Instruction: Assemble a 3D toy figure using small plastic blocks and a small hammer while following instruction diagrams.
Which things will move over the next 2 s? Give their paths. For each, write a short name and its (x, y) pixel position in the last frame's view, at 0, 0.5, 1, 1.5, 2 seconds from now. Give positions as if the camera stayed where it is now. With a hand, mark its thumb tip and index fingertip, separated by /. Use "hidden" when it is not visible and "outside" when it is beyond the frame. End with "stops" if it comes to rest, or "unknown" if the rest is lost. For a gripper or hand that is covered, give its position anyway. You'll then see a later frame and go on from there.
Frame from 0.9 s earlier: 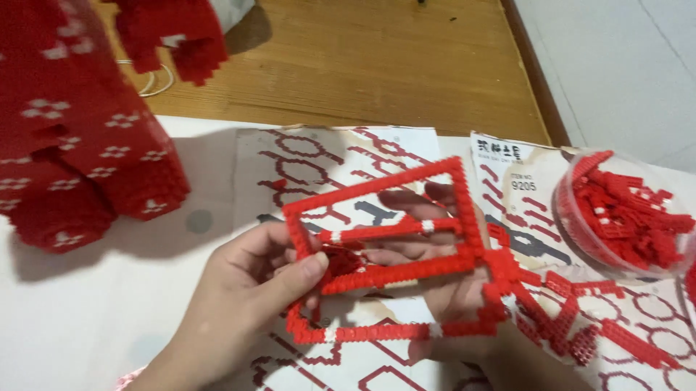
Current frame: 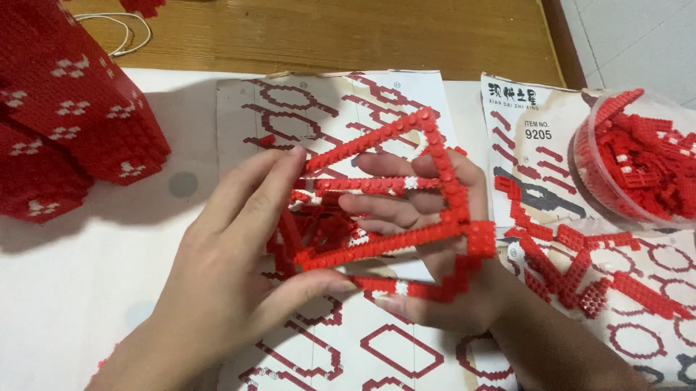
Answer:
red rectangular block frame: (375, 192) (387, 199) (338, 363) (334, 355) (344, 346)
red rounded block ring with white spots: (386, 239) outside (367, 354) (344, 351) (352, 344)
left hand: (344, 278)/(296, 153) (353, 292)/(323, 177) outside/(301, 324) outside/(302, 319) outside/(320, 321)
right hand: (381, 298)/(416, 168) outside/(449, 296) outside/(430, 313) outside/(410, 306) outside/(417, 302)

